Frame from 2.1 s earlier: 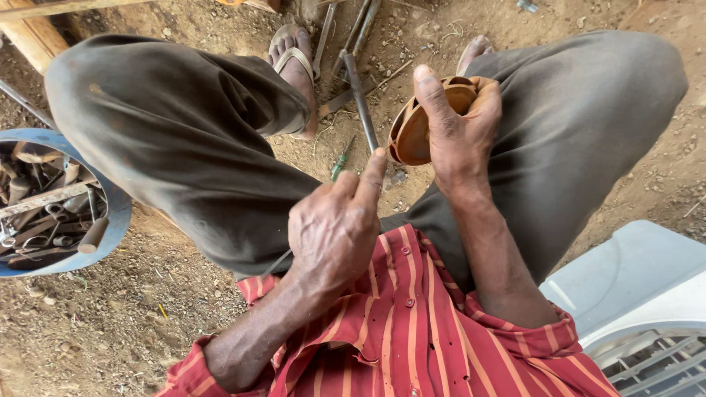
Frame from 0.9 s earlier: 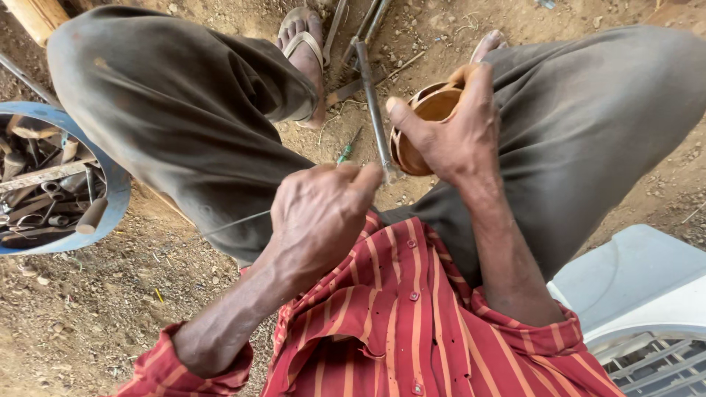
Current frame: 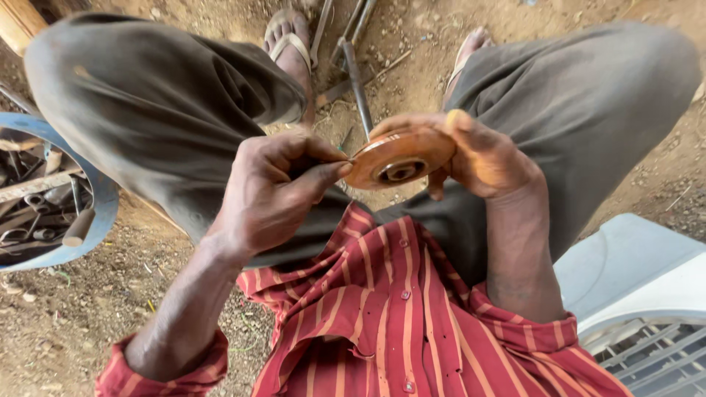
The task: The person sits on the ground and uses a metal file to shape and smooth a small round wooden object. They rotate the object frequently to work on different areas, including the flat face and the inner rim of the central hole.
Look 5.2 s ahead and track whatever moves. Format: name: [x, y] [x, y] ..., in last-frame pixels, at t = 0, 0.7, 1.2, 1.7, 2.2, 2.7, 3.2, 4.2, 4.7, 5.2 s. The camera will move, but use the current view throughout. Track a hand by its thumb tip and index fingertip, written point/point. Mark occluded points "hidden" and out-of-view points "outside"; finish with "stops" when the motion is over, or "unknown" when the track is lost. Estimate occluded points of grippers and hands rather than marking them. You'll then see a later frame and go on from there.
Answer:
round brown disc with central hole: [399, 159] [437, 134] [403, 159] [416, 198] [519, 97] [542, 73] [501, 78] [496, 86] [518, 77] [495, 80]
long thin metal file blade: [299, 199] [411, 201] [361, 233] [368, 231] [376, 228] [412, 196] [450, 163] hidden hidden [457, 143]
left hand: [342, 170]/[344, 168] [524, 187]/[555, 152] [482, 163]/[509, 122] [455, 198]/[479, 151] [443, 197]/[453, 138] [426, 220]/[447, 164] [441, 189]/[463, 131] [435, 170]/[451, 123] [415, 210]/[432, 162] [427, 203]/[447, 145]
right hand: [451, 118]/[387, 135] [493, 76]/[466, 116] [455, 110]/[428, 137] [435, 187]/[441, 143] [553, 73]/[543, 46] [587, 51]/[544, 29] [543, 57]/[511, 34] [524, 78]/[507, 63] [553, 67]/[517, 43] [524, 72]/[498, 59]

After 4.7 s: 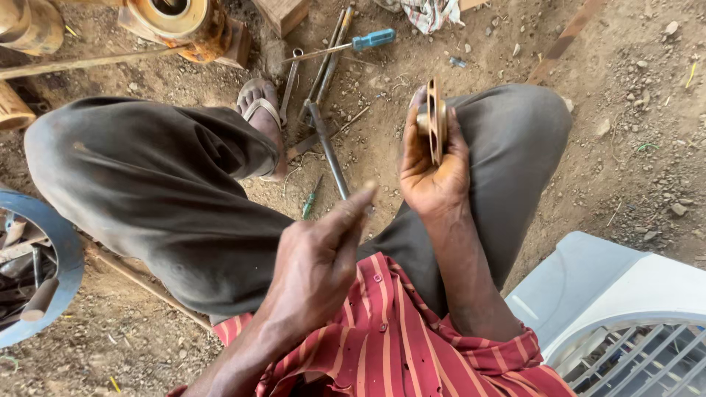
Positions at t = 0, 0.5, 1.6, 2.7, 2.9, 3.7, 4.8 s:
round brown disc with central hole: [434, 121] [420, 123] [425, 122] [446, 62] [439, 64] [431, 48] [440, 46]
long thin metal file blade: hidden [388, 172] hidden [236, 85] [255, 101] [289, 126] [316, 137]
left hand: [358, 224]/[368, 187] [370, 219]/[381, 175] [355, 222]/[365, 189] [381, 21]/outside [361, 66]/[408, 7] [381, 46]/outside [421, 63]/[450, 18]
right hand: [455, 113]/[430, 97] [439, 117]/[420, 108] [433, 121]/[435, 106] [443, 43]/[442, 16] [421, 50]/[433, 29] [487, 7]/[433, 4] [513, 18]/[468, 6]

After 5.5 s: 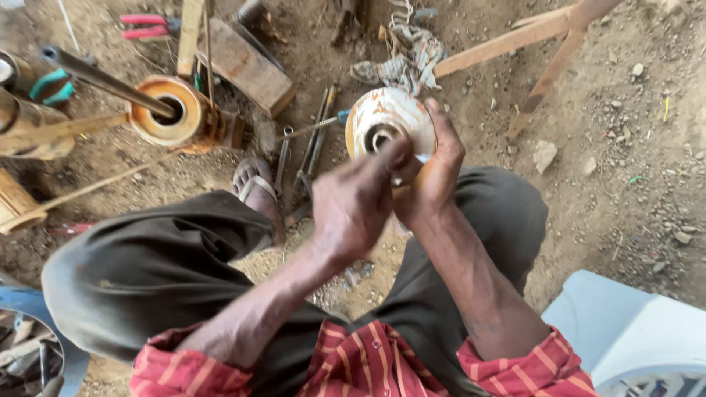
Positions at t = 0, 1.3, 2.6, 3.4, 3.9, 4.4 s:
round brown disc with central hole: [389, 131] [391, 130] [396, 132] [403, 129] [404, 125] [378, 122]
long thin metal file blade: hidden [299, 224] [288, 211] [281, 205] [333, 133] [302, 119]
left hand: [381, 157]/[398, 130] [377, 169]/[393, 131] [369, 174]/[387, 139] [365, 164]/[380, 127] [346, 131]/[357, 147] [337, 115]/[342, 117]
right hand: [442, 108]/[405, 99] [443, 105]/[406, 96] [447, 99]/[405, 94] [452, 101]/[414, 91] [465, 112]/[418, 90] [447, 101]/[368, 102]

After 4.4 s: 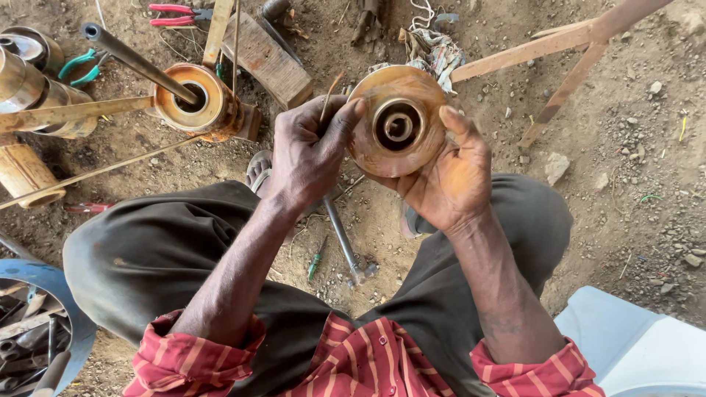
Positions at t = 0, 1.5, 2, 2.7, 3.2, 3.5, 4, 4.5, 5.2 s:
round brown disc with central hole: [397, 121] [409, 132] [404, 138] [402, 135] [402, 135] [400, 142] [398, 145] [400, 141] [400, 132]
long thin metal file blade: [322, 115] [308, 194] [306, 194] [299, 183] [299, 183] [304, 199] [301, 197] [298, 192] [312, 202]
left hand: [357, 112]/[362, 115] [387, 158]/[410, 135] [384, 155]/[411, 124] [384, 157]/[406, 126] [385, 158]/[406, 128] [384, 160]/[408, 124] [387, 158]/[410, 123] [383, 167]/[407, 133] [390, 171]/[420, 138]
right hand: [469, 103]/[388, 101] [458, 98]/[410, 96] [445, 101]/[407, 99] [442, 102]/[407, 101] [444, 105]/[405, 104] [442, 103]/[402, 103] [437, 106]/[397, 108] [444, 107]/[403, 104] [449, 103]/[404, 103]

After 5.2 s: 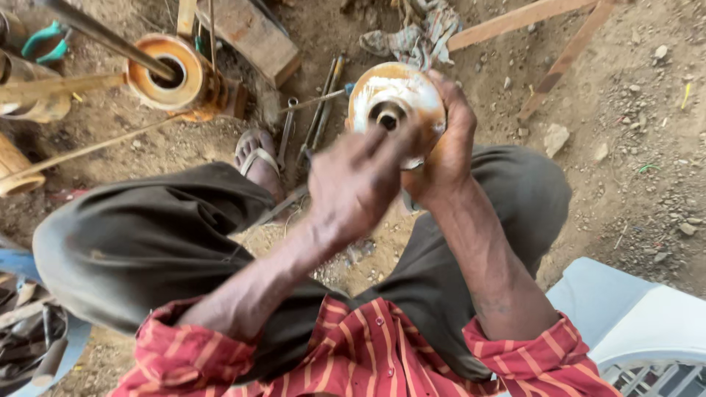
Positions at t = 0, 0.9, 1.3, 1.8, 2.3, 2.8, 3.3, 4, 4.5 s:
long thin metal file blade: [306, 190] [309, 201] [297, 179] [297, 182] [294, 180] [296, 182] [292, 177] [299, 187] [300, 190]
left hand: [387, 154]/[418, 118] [387, 152]/[418, 108] [387, 158]/[411, 123] [385, 164]/[409, 129] [384, 165]/[406, 126] [382, 167]/[407, 128] [379, 151]/[399, 113] [377, 136]/[399, 101] [373, 138]/[396, 101]

